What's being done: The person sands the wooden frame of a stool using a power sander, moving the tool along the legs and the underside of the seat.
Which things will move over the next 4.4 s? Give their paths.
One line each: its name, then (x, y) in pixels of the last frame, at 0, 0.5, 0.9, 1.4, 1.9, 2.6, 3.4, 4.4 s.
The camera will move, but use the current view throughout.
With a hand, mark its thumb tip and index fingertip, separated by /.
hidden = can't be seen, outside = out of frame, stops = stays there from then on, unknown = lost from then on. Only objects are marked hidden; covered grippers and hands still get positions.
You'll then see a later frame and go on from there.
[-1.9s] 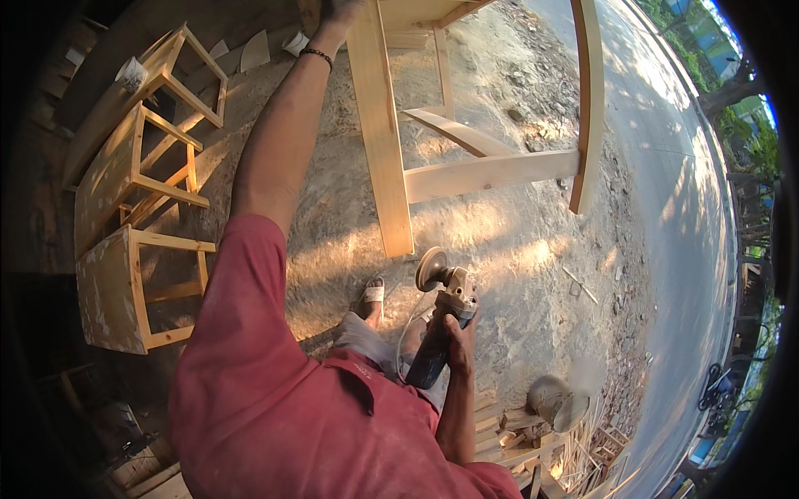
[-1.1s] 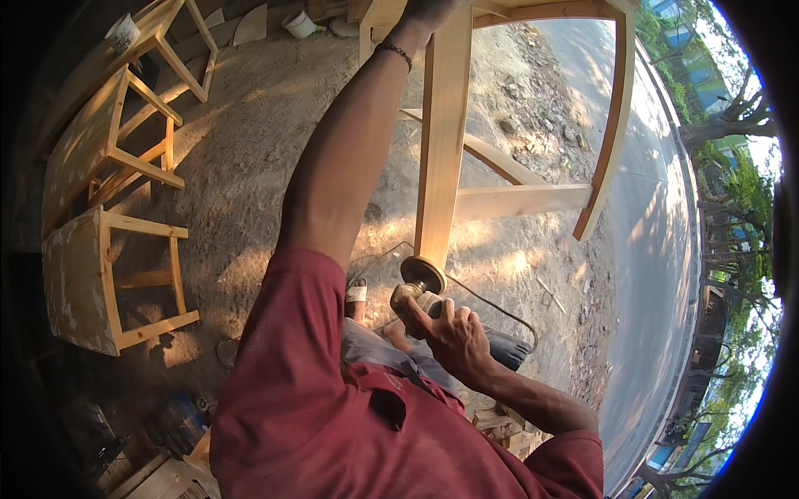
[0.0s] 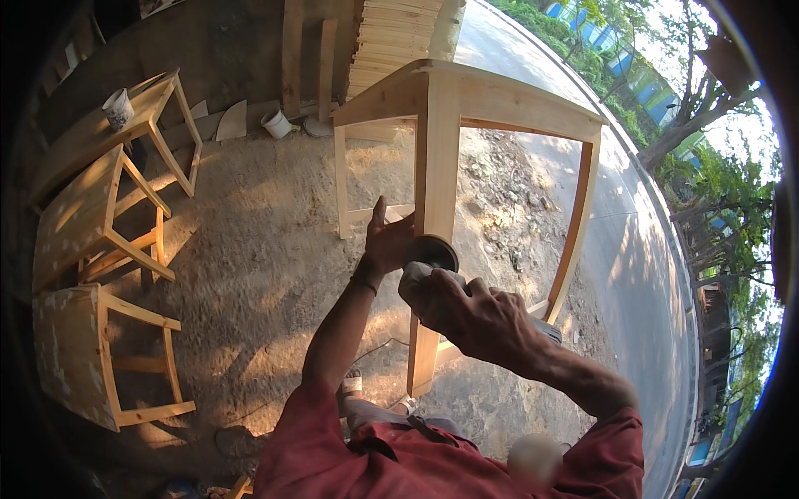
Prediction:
handheld power disc sander: (452, 293) (455, 206) (477, 209) (505, 288) (455, 324) (441, 229) (436, 276) (455, 315)
unfinished pale wooden stool frame: (481, 200) (475, 229) (480, 243) (473, 196) (471, 184) (457, 159) stops
left hand: (380, 197)/(435, 208) (423, 288)/(435, 275) (420, 291)/(434, 281) (398, 238)/(432, 241) (391, 160)/(427, 173) (382, 122)/(410, 131) (380, 100)/(406, 110) (375, 91)/(400, 100)
right hand: (438, 318)/(438, 272) (456, 230)/(468, 175) (488, 248)/(504, 197) (493, 325)/(525, 263) (469, 338)/(456, 310) (456, 259)/(458, 206) (449, 307)/(453, 254) (469, 334)/(466, 300)

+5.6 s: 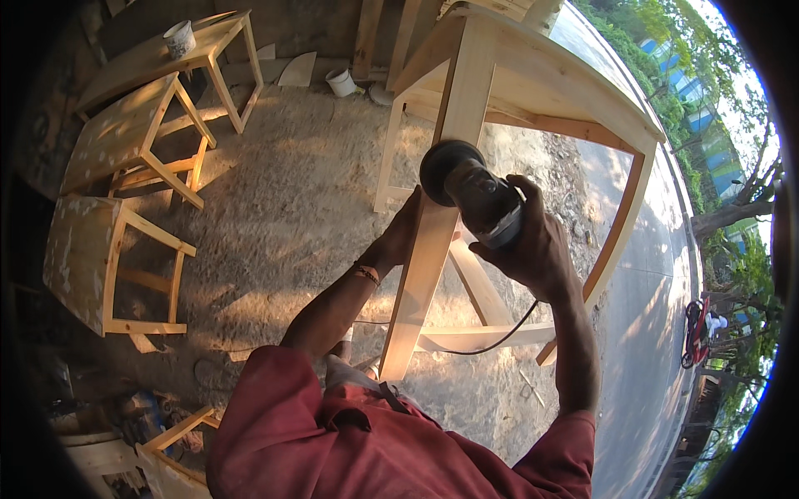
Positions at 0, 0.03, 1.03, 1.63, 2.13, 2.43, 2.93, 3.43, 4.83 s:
handheld power disc sander: (481, 200) (484, 195) (456, 270) (474, 260) (448, 326) (506, 238) (470, 264) (497, 193) (417, 385)
unfinished pale wooden stool frame: (506, 181) (507, 182) (511, 209) (509, 226) (504, 222) (499, 241) (498, 239) (500, 252) (514, 219)
left hand: (429, 191)/(451, 183) (431, 196)/(452, 188) (416, 256)/(437, 254) (418, 266)/(438, 267) (421, 254)/(446, 259) (417, 264)/(438, 267) (398, 276)/(423, 270) (424, 319)/(421, 293) (433, 227)/(430, 204)
right hand: (480, 245)/(510, 180) (480, 242)/(513, 177) (457, 310)/(489, 246) (478, 297)/(511, 226) (467, 351)/(473, 314) (506, 280)/(536, 216) (476, 295)/(501, 227) (500, 246)/(538, 165) (418, 398)/(423, 372)

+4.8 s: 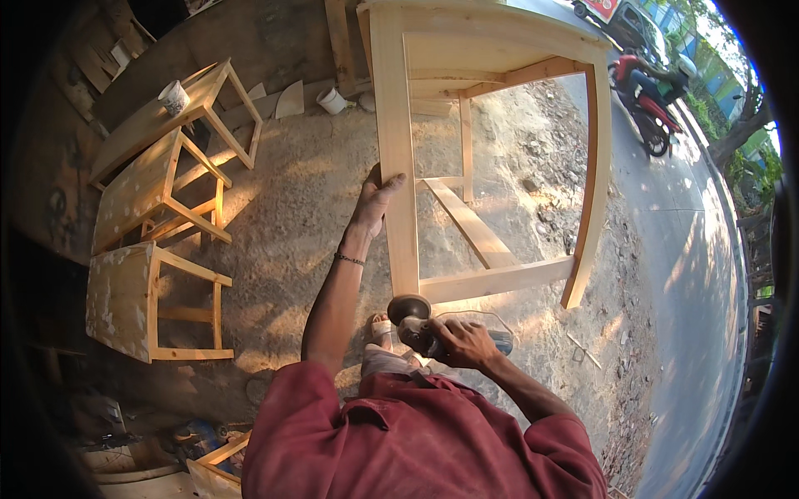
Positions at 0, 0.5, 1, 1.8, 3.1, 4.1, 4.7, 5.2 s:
handheld power disc sander: (431, 334) (482, 322) (456, 308) (465, 262) (465, 214) (466, 225) (462, 267) (455, 323)
unfinished pale wooden stool frame: (474, 150) (485, 166) (479, 177) (482, 185) (484, 195) hidden (482, 190) (487, 180)
left hand: (400, 173)/(399, 159) (386, 178)/(384, 170) (342, 155)/(349, 157) (364, 200)/(364, 189) (362, 216)/(364, 206) unknown
right hand: (435, 349)/(433, 319) (485, 316)/(499, 286) (467, 276)/(455, 267) (476, 234)/(462, 222) (477, 179)/(454, 182) (482, 194)/(469, 175) (475, 244)/(463, 224) (462, 299)/(452, 288)

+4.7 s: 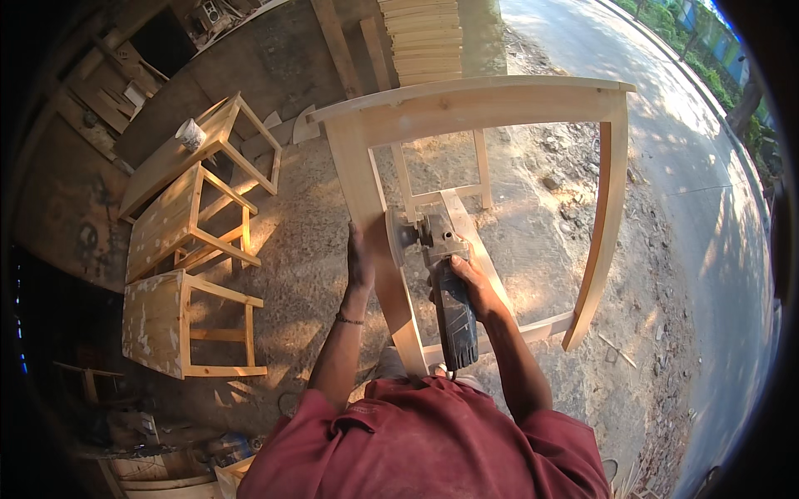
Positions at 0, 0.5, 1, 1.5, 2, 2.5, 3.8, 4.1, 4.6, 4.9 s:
handheld power disc sander: (447, 281) (454, 335) (447, 268) (457, 333) (459, 345) (460, 343) (460, 343) (463, 346) (461, 354) (461, 359)
unfinished pale wooden stool frame: (472, 200) (471, 190) (463, 201) (466, 196) (467, 198) (463, 199) (465, 187) stops
left hand: (350, 226)/(365, 215) (347, 205)/(347, 189) (359, 206)/(346, 187) (393, 194)/(345, 163) (387, 180)/(346, 149) (389, 179)/(349, 148) (389, 148)/(346, 120) (390, 139)/(349, 111) (383, 126)/(343, 100) (380, 120)/(338, 94)
right hand: (453, 258)/(450, 237) (457, 311)/(453, 301) (451, 240)/(443, 232) (460, 303)/(447, 308) (464, 315)/(451, 323) (468, 310)/(448, 323) (472, 316)/(452, 322) (474, 319)/(454, 327) (472, 329)/(453, 333) (470, 334)/(454, 341)

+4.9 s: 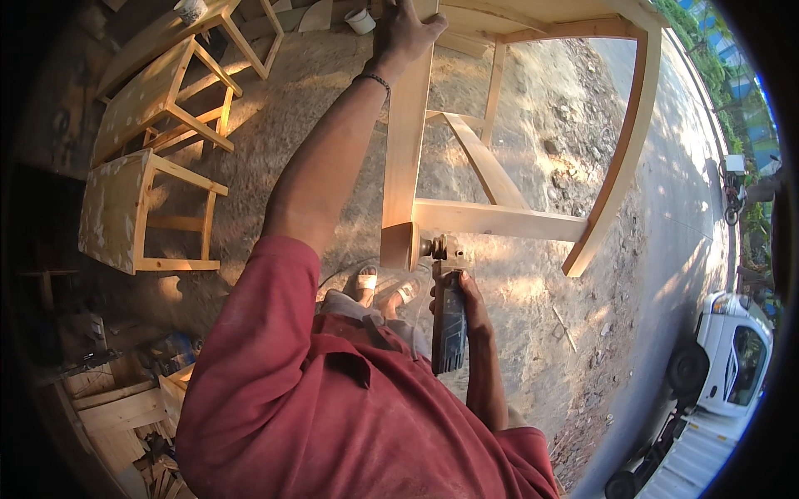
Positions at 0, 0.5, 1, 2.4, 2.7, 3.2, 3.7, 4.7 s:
handheld power disc sander: (448, 297) (441, 304) (440, 290) (435, 299) (438, 306) (443, 297) (451, 269) (471, 216)
unfinished pale wooden stool frame: (506, 112) (507, 120) (500, 127) (497, 135) (496, 132) (500, 132) (506, 133) (512, 140)
left hand: (440, 16)/outside (433, 8)/outside (436, 11)/outside (438, 9)/outside (437, 9)/outside (442, 14)/outside (442, 35)/outside (398, 89)/(382, 58)
right hand: (466, 272)/(443, 274) (453, 277)/(439, 279) (453, 259)/(440, 259) (447, 273)/(441, 265) (447, 280)/(442, 270) (455, 274)/(449, 262) (465, 239)/(454, 225) (495, 181)/(463, 181)

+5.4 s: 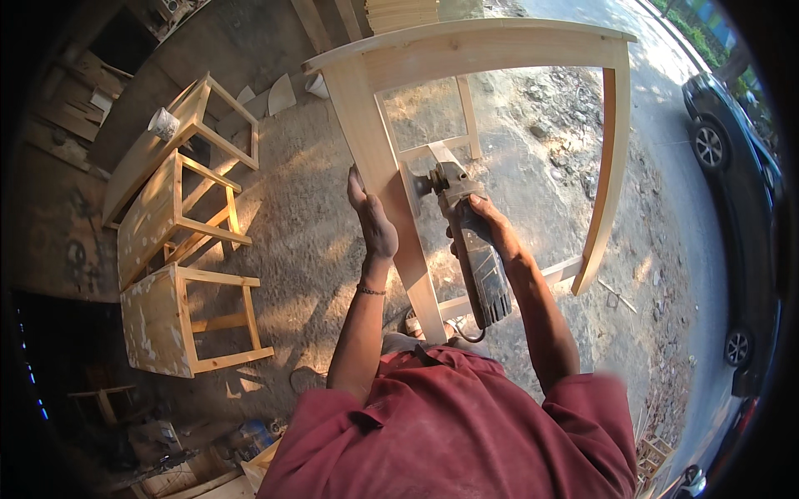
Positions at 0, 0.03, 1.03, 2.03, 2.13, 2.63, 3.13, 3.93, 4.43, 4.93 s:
handheld power disc sander: (471, 235) (470, 231) (566, 314) (582, 341) stops
unfinished pale wooden stool frame: (474, 156) (474, 157) (467, 164) (476, 129) (478, 132) (462, 127) (463, 123) (478, 133) (485, 132) (469, 134)
left hand: (369, 195)/(351, 169) (371, 196)/(353, 169) (413, 207)/(407, 200) (423, 315)/(428, 309) (427, 324)/(432, 318) (446, 335)/(446, 336) (439, 332)/(436, 327) (402, 159)/(376, 135) (408, 178)/(381, 152) (426, 275)/(411, 265)
right hand: (474, 195)/(451, 202) (475, 190)/(451, 197) (588, 309)/(568, 287) (610, 341)/(594, 324) (610, 342)/(595, 325) (615, 352)/(601, 335) (617, 346)/(602, 332) (611, 334)/(594, 321) (601, 339)/(588, 324) (599, 347)/(596, 320)

